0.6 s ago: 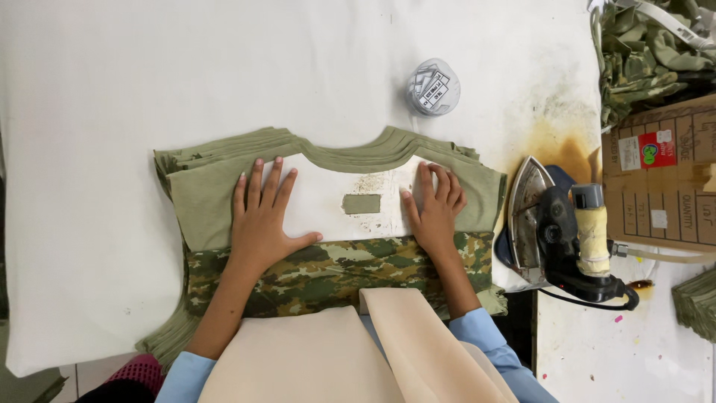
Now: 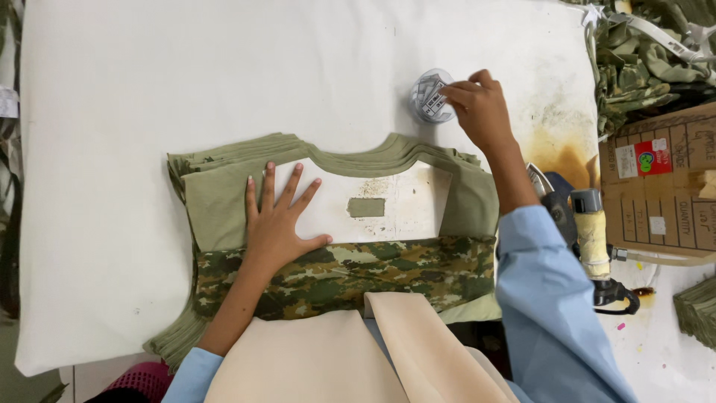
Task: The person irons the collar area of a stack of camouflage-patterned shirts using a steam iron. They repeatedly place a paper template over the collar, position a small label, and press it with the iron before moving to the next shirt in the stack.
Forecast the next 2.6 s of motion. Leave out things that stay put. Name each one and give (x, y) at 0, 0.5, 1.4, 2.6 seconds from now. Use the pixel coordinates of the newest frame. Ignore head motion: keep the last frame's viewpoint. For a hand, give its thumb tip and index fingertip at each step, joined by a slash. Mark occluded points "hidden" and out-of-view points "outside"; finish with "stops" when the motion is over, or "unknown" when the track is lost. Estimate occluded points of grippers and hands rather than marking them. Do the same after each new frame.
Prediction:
small white printed label: (434, 103) (442, 93) (380, 195) (364, 210)
right hand: (450, 101)/(444, 97) (450, 92)/(448, 92) (388, 208)/(417, 190) (368, 236)/(362, 214)

